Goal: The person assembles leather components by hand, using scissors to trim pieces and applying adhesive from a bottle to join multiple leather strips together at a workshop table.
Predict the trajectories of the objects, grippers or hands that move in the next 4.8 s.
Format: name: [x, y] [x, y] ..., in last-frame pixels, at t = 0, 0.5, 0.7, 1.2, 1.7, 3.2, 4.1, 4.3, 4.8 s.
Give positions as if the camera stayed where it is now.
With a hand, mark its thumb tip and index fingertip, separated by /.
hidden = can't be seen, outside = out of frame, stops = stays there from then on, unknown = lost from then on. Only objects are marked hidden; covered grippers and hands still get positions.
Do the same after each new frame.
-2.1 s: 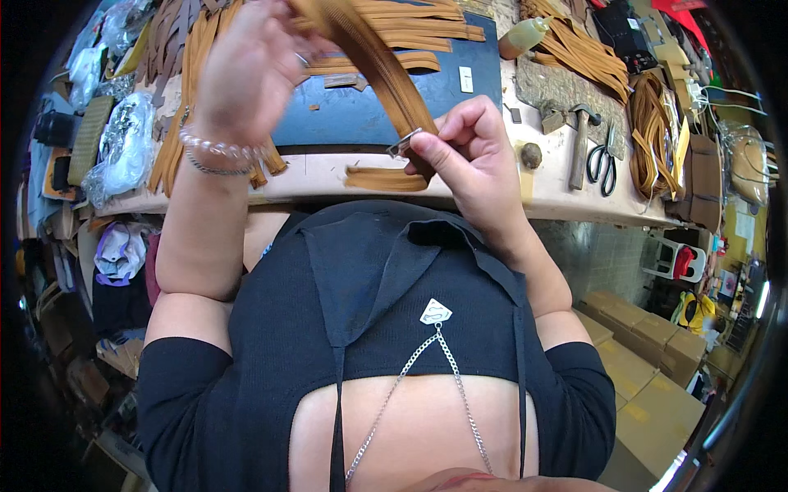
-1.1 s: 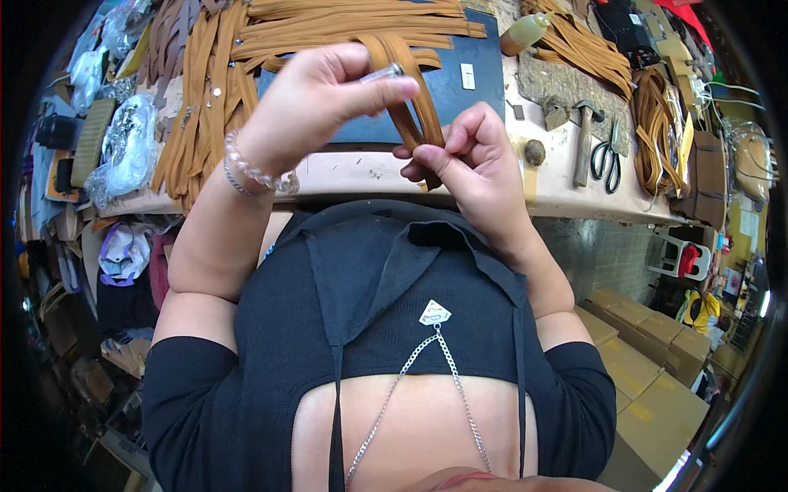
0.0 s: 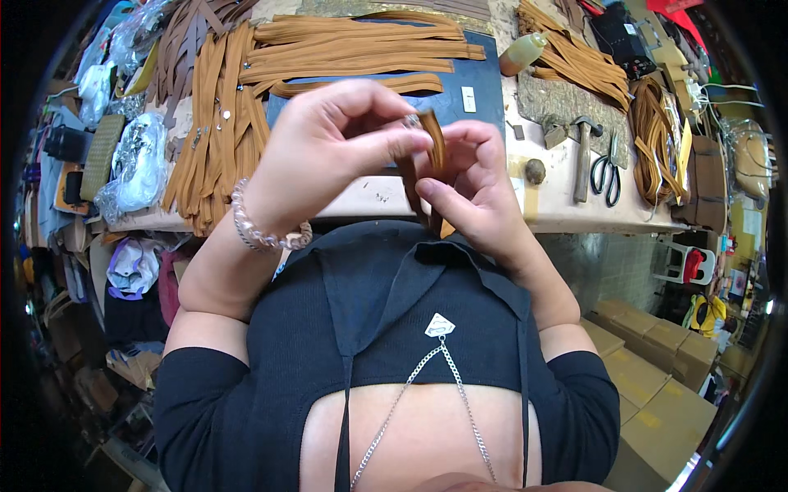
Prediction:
tan zipper with metal slider: [428, 141] [441, 161] [450, 171] [454, 176] [454, 167] [448, 174] [446, 169] [446, 164] [394, 114]
left hand: [416, 147]/[412, 128] [420, 175]/[413, 156] [431, 188]/[424, 169] [432, 193]/[433, 174] [430, 177]/[432, 169] [426, 188]/[426, 170] [426, 194]/[412, 169] [428, 186]/[414, 171] [332, 47]/[362, 49]
right hand: [418, 185]/[440, 136] [437, 176]/[460, 142] [443, 188]/[473, 164] [445, 198]/[476, 179] [449, 189]/[481, 168] [444, 186]/[474, 176] [441, 187]/[476, 178] [444, 179]/[481, 170] [417, 179]/[448, 165]

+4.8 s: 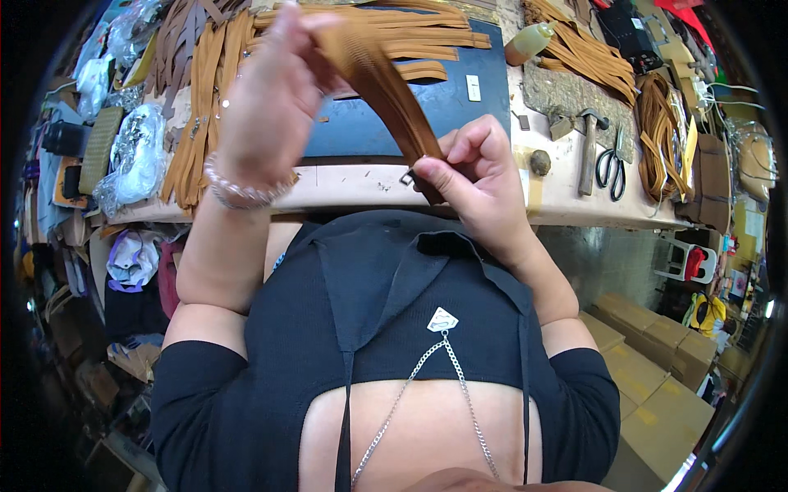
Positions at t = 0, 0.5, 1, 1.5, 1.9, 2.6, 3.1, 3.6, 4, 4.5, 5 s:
tan zipper with metal slider: [394, 101] [420, 138] [399, 137] [298, 160] [252, 89] [245, 119] [367, 180] [313, 129] [257, 129] [257, 129] [296, 128]
small brown leather tab: [347, 93] [347, 93] [347, 93] [347, 93] [347, 93] [347, 93] [347, 93] [347, 93] [347, 87] [401, 114] [438, 122]
left hand: [328, 32]/[360, 34] [385, 58]/[413, 81] [354, 8]/[375, 24] [301, 2]/[334, 16] [217, 58]/[195, 62] [237, 110]/[226, 91] [321, 175]/[329, 159] [249, 145]/[250, 118] [329, 114]/[328, 102] [387, 117]/[387, 111] [373, 131]/[380, 123]
right hand: [418, 169]/[451, 154] [417, 150]/[445, 142] [422, 157]/[451, 149] [398, 192]/[408, 171] outside [635, 456]/outside [389, 181]/[368, 119] [392, 128]/[395, 111] [363, 101]/[362, 87] [407, 121]/[408, 120] [443, 124]/[442, 117]

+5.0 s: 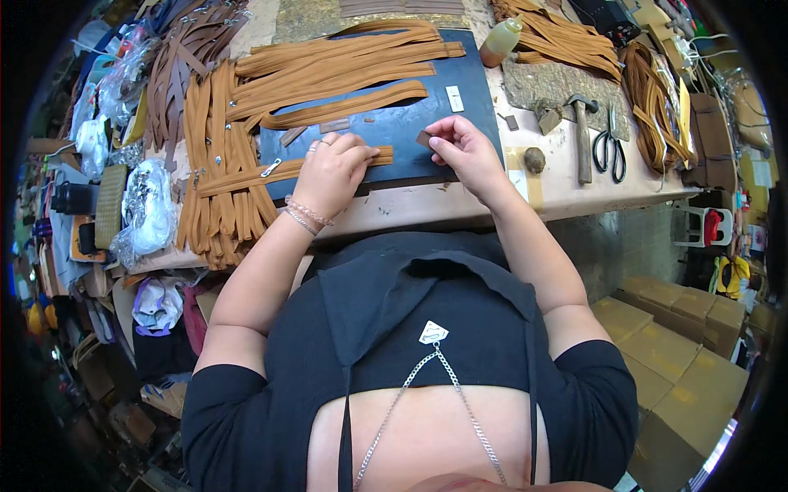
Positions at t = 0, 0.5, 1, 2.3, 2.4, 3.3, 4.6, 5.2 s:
tan zipper with metal slider: [289, 170] [300, 165] [301, 167] [309, 173] [309, 173] [310, 174] hidden [296, 185]
glue squeeze bottle: [500, 42] [502, 42] [496, 83] [462, 144] [462, 144] [463, 143] [464, 164] [489, 142]
left hand: [366, 158]/[371, 149] [368, 187]/[366, 177] [384, 167]/[388, 160] [397, 174]/[394, 169] stops
right hand: [432, 140]/[430, 133] [483, 56]/[522, 40] [509, 117]/[508, 69] [475, 137]/[481, 121] [475, 138]/[480, 121] [475, 143]/[483, 121] [473, 161]/[480, 140] [515, 145]/[517, 122]

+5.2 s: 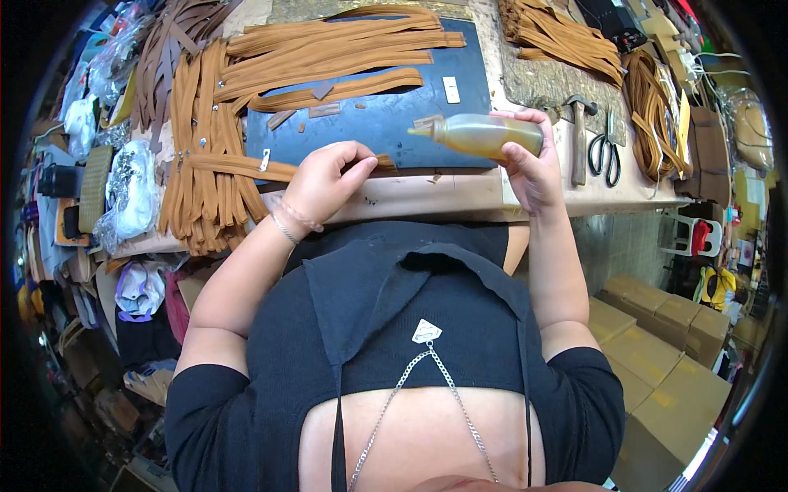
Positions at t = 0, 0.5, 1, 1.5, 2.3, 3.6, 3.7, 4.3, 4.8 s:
tan zipper with metal slider: [281, 171] [266, 190] [264, 189] [263, 189] [264, 186] [555, 149] [565, 156] [594, 150] [594, 150]
tan zipper strip: [339, 90] [339, 90] [339, 90] [339, 90] [339, 90] [401, 78] [399, 79] [411, 60] [318, 129]
glue squeeze bottle: [485, 137] [471, 143] [470, 150] [469, 155] [483, 154] [501, 70] stops
left hand: [375, 165]/[370, 159] [380, 177]/[376, 179] [379, 178]/[375, 183] [382, 182]/[378, 187] [380, 169]/[377, 179] [400, 91]/[403, 70] [395, 92]/[397, 71] [392, 64]/[408, 45] [210, 132]/[203, 132]
right hand: [512, 141]/[515, 117] [485, 138]/[495, 104] [479, 148]/[490, 113] [478, 155]/[487, 120] [500, 153]/[504, 119] [576, 107]/[566, 99] [597, 102]/[589, 95] [427, 69]/[426, 38] [425, 137]/[423, 128]

